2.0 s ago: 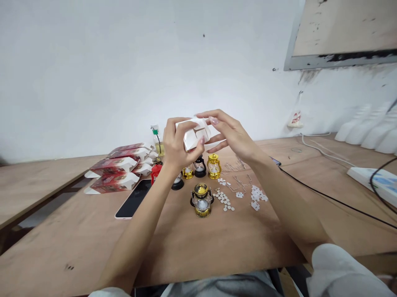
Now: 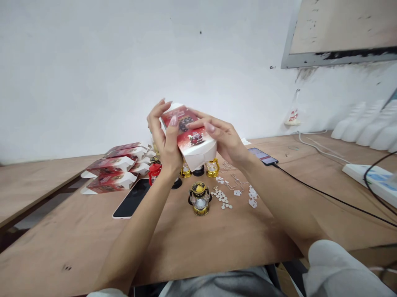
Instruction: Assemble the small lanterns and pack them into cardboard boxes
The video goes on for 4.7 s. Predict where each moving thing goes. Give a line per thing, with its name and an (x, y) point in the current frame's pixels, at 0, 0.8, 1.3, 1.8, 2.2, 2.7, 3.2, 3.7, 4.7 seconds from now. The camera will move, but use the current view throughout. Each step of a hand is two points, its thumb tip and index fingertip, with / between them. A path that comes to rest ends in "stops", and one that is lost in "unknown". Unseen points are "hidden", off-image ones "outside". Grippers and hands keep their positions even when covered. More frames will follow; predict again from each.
red printed cardboard box: (189, 135) (182, 143) (179, 146) (200, 163) (204, 168) (204, 167) (202, 158) (196, 156) (209, 158)
brass and black lantern: (199, 198) (199, 198) (195, 199) (220, 129) (213, 135) (209, 134) hidden hidden (207, 147)
right hand: (204, 124)/(186, 128) (181, 171)/(183, 170) (193, 195)/(190, 186) (226, 105)/(221, 105) (206, 123)/(206, 119) (201, 134)/(205, 127) (214, 124)/(208, 117) (199, 129)/(204, 108) (217, 122)/(210, 99)

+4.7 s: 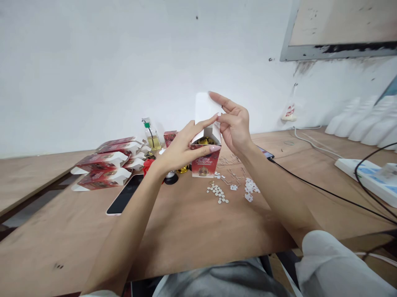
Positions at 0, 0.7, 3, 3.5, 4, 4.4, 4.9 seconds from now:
red printed cardboard box: (205, 153) (200, 149) (194, 142) stops
small black lantern: (171, 177) (171, 177) (171, 177) (168, 175) (192, 169) (219, 171) (219, 173)
left hand: (218, 149)/(220, 117) (210, 149)/(208, 130) unknown
right hand: (214, 115)/(206, 91) (206, 113)/(195, 105) (190, 140)/(187, 126) (172, 166)/(161, 169) (198, 163)/(198, 159) (210, 180)/(217, 169) (208, 183)/(214, 172)

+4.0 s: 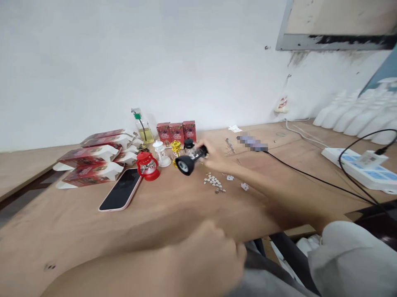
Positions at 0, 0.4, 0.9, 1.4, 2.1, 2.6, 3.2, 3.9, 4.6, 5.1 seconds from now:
small black lantern: (190, 159) (215, 162) (215, 164) (217, 160) (213, 162) (213, 162) (211, 164) (209, 165) (208, 170) (209, 170)
silver button battery: hidden hidden hidden hidden (199, 169) (199, 168) (197, 165) (194, 159) (206, 170) (208, 168)
left hand: (230, 254)/(228, 250) (225, 195)/(220, 189) (226, 190)/(222, 191) (223, 189)/(220, 191) (201, 169)/(201, 171) (197, 170)/(199, 168) (199, 167)/(197, 165) (196, 161)/(194, 158) (205, 169)/(204, 168) (204, 169)/(206, 166)
right hand: (196, 155)/(195, 150) (208, 171)/(214, 160) (206, 174)/(211, 163) (206, 172)/(211, 161) (205, 172)/(212, 162) (205, 174)/(211, 161) (204, 176)/(209, 163) (204, 176)/(208, 164) (206, 178)/(209, 168) (205, 179)/(208, 168)

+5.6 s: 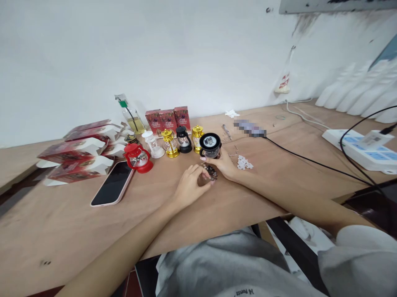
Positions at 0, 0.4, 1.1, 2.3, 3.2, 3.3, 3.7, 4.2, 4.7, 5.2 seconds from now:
small black lantern: (210, 145) (207, 144) (198, 147) (195, 159) (199, 150) (201, 147) stops
left hand: (212, 182)/(208, 180) (215, 184)/(207, 181) (209, 181)/(207, 181) (189, 156)/(189, 157) (178, 148)/(177, 150) (186, 153)/(185, 155) (201, 177)/(200, 174) (201, 175)/(199, 175) (201, 176)/(198, 176) (198, 171)/(196, 173)
right hand: (201, 159)/(205, 148) (199, 158)/(202, 146) (189, 162)/(194, 147) (190, 168)/(196, 156) (192, 162)/(198, 149) stops

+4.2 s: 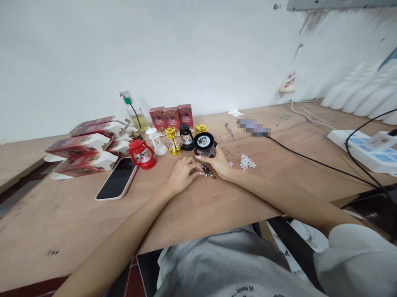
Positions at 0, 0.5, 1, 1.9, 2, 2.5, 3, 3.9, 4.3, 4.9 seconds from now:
silver button battery: hidden hidden (200, 167) (194, 158) (194, 158) (194, 156) (193, 158) (195, 160) stops
left hand: (203, 173)/(201, 172) (204, 174)/(201, 173) (200, 168)/(198, 170) (195, 158)/(196, 166) (195, 158)/(196, 163) (196, 157)/(194, 156) (198, 158)/(195, 158) (199, 161)/(196, 160) (202, 163)/(196, 162) (201, 162)/(192, 164)

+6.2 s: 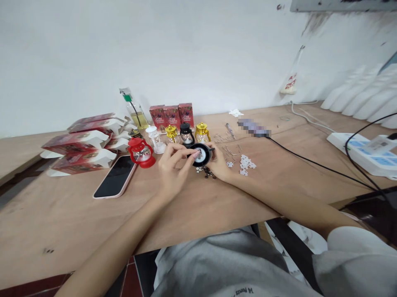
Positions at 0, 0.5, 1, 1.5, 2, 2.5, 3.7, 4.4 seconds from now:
left hand: (196, 154)/(197, 152) (195, 153)/(194, 152) (193, 156)/(192, 154) (194, 155)/(191, 152) (194, 156)/(192, 153) (196, 160)/(201, 154) (202, 165)/(203, 151) (201, 159)/(196, 148)

